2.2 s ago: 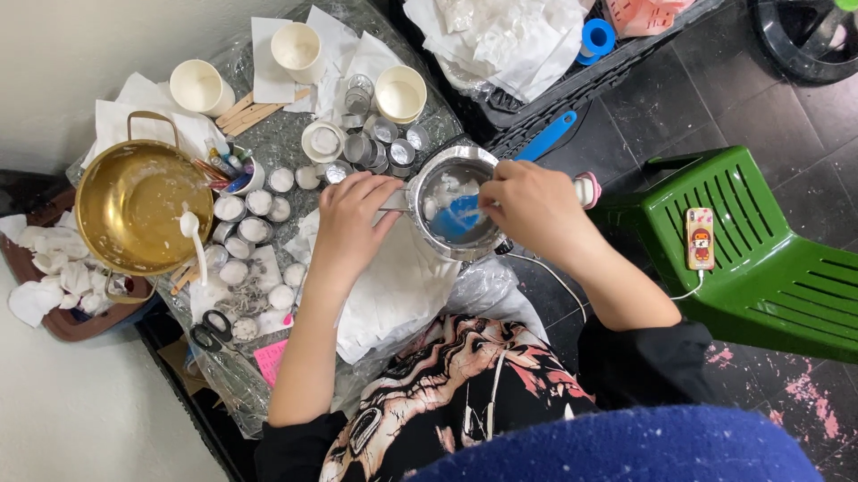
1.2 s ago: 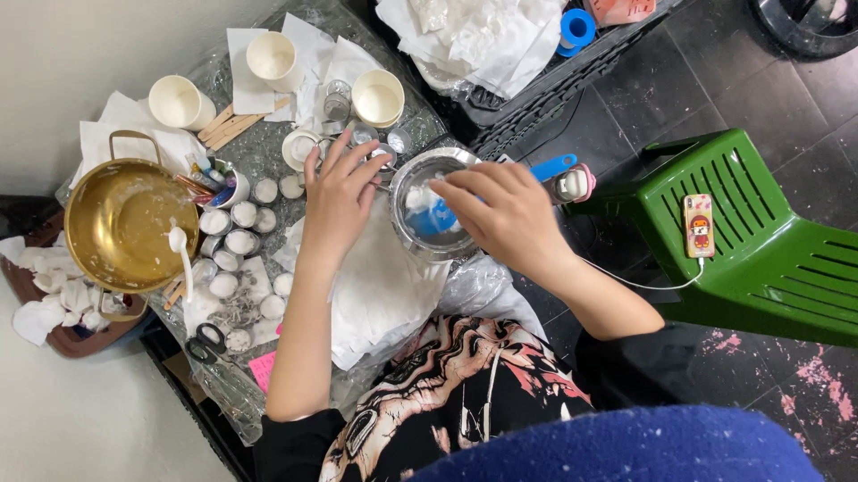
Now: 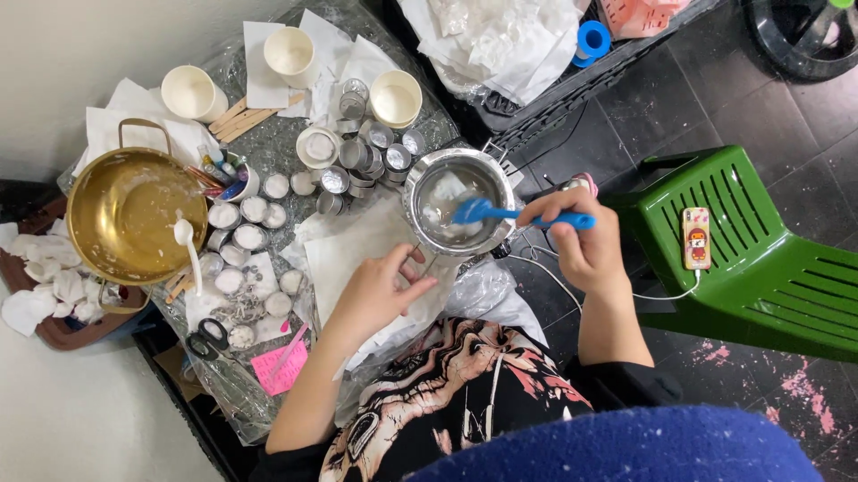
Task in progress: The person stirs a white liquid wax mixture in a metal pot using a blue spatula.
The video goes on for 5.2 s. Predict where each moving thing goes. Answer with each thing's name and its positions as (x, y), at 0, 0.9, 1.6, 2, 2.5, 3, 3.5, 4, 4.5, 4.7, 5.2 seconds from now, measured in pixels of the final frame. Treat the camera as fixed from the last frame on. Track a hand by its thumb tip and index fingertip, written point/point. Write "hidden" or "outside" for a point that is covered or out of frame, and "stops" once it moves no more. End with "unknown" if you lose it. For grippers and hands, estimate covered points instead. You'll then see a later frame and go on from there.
blue spatula: (523, 216) (520, 202) (530, 205) (528, 205) (507, 203) (510, 215) (529, 202) (506, 205) (511, 214) (516, 198) (502, 211)
left hand: (432, 283)/(417, 260) (445, 278)/(427, 274) (434, 277)/(415, 243) stops
right hand: (545, 223)/(544, 220) (562, 190)/(550, 198) (564, 192)/(552, 204) (567, 187)/(551, 200) (545, 200)/(536, 198) (543, 212)/(531, 215) (565, 187)/(550, 198) (544, 203)/(534, 203) (542, 210)/(532, 216) (557, 180)/(542, 193) (533, 202)/(527, 210)

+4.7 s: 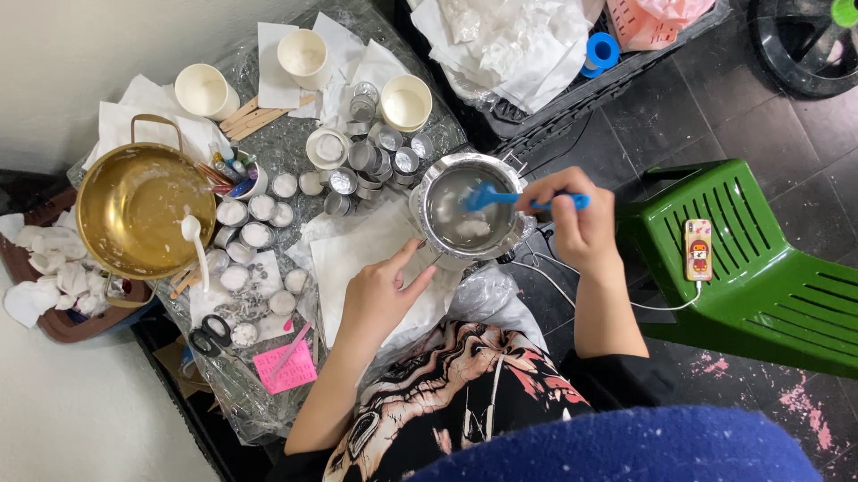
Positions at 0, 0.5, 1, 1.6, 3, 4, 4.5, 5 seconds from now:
blue spatula: (524, 199) (510, 212) (531, 211) (513, 203) (538, 203) (514, 214) (536, 202) (516, 199)
right hand: (566, 183)/(550, 195) (542, 203)/(535, 211) (558, 198)/(546, 212) (547, 198)/(538, 203) (570, 183)/(554, 201) (543, 207)/(534, 215) (566, 182)/(552, 197) (558, 189)/(544, 195)

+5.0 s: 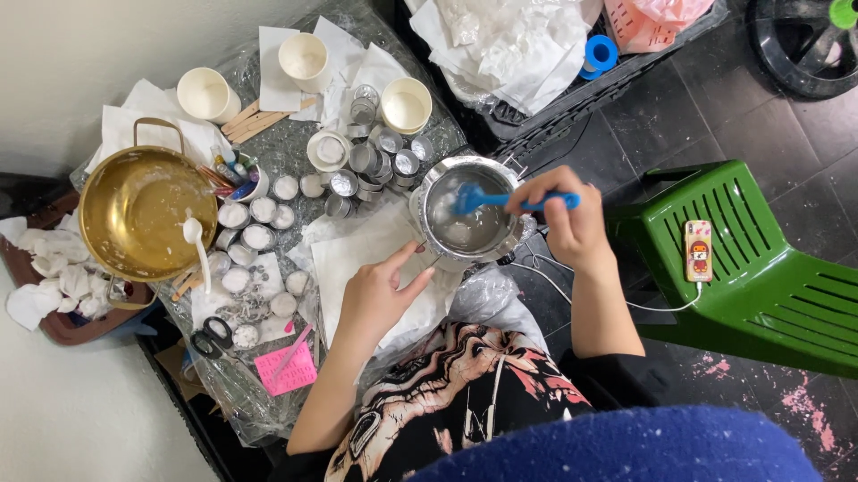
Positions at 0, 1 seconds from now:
blue spatula: (515, 199) (532, 207)

